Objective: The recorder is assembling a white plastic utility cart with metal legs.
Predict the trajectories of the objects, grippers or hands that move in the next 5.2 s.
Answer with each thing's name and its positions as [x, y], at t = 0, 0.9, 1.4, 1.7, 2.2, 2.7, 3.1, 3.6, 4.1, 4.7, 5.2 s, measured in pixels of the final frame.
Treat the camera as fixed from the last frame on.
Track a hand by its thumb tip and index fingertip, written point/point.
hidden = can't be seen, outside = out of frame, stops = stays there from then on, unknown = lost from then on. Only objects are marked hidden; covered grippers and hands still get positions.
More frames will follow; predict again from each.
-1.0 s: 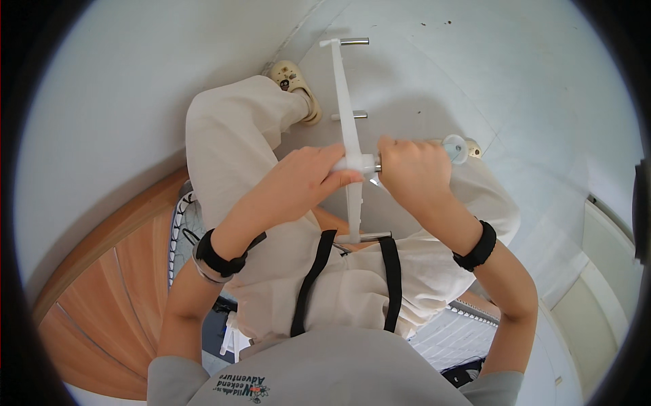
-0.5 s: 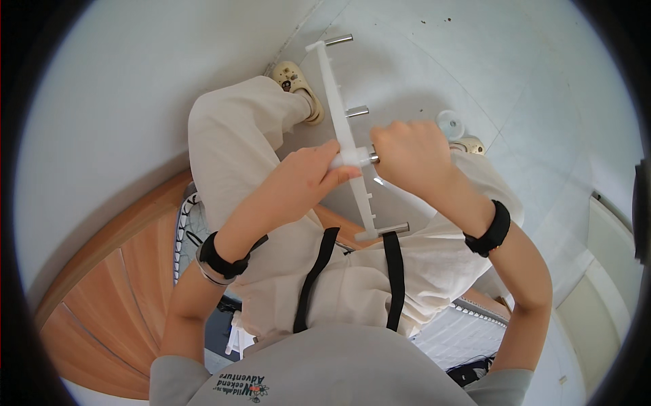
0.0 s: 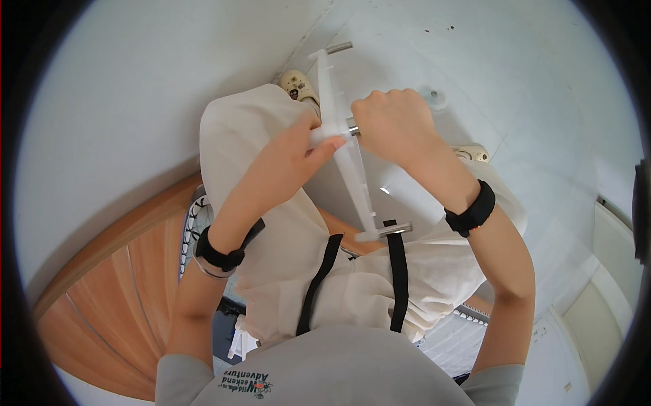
white plastic cart shelf with metal legs: [341, 147] [346, 169] [344, 167] [340, 160] [347, 151] [352, 157] [360, 120] [382, 124] [392, 134] [375, 118] [371, 116]
metal leg with caster attached: [395, 116] [403, 117] [401, 110] [388, 91] [368, 57] [375, 47] [406, 50] [438, 61] [446, 68] [429, 55] [423, 53]
left hand: [340, 146]/[320, 136] [344, 129]/[374, 96] [344, 128]/[371, 92] [336, 105]/[357, 82] [327, 81]/[329, 60] [341, 64]/[335, 51] [367, 176]/[383, 157] [386, 200]/[383, 190] [389, 199]/[386, 187] [378, 201]/[375, 188] [377, 202]/[374, 191]
right hand: [371, 126]/[375, 123] [377, 119]/[380, 123] [378, 118]/[378, 117] [427, 155]/[429, 138] [398, 195]/[399, 190] [394, 226]/[399, 212] [372, 206]/[379, 192] [480, 250]/[486, 239] [447, 341]/[447, 341] [423, 325]/[423, 329] [407, 339]/[409, 340]

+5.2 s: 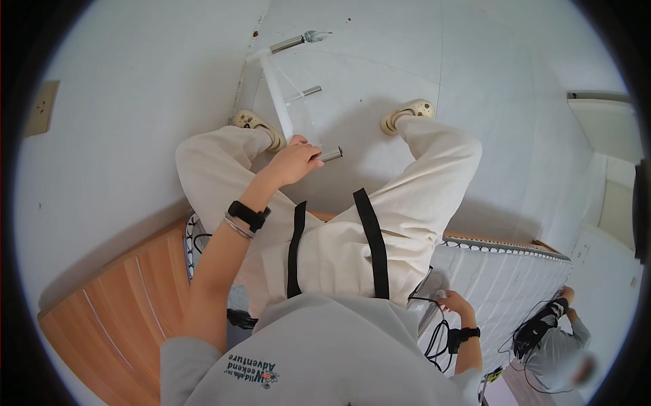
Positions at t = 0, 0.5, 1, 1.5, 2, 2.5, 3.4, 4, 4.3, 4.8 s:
white plastic cart shelf with metal legs: [285, 104] [286, 108] [277, 112] [282, 109] [270, 87] [268, 80] [274, 78] [279, 71] stops
metal leg with caster attached: [296, 42] [289, 43] [274, 49] [281, 46] [263, 31] [258, 23] [262, 18] [272, 14] stops
gray caster wheel: [439, 295] [443, 181] [328, 146] [336, 146] [316, 122] [309, 102] [310, 107] [316, 101] [328, 99] [325, 95]
left hand: [321, 165]/[317, 160] [309, 164]/[312, 155] [294, 169]/[303, 161] [298, 169]/[301, 167] [282, 144]/[284, 142] [275, 138]/[274, 136] [306, 130]/[295, 113] [307, 114]/[305, 112] [310, 115]/[307, 115] [310, 121]/[304, 113]
right hand: [434, 303]/[438, 304] [439, 187]/[444, 169] [328, 151]/[325, 140] [335, 154]/[331, 143] [314, 132]/[308, 119] [314, 116]/[301, 105] [308, 99]/[315, 115] [311, 91]/[316, 112] [320, 116]/[314, 101] [323, 110]/[315, 98]

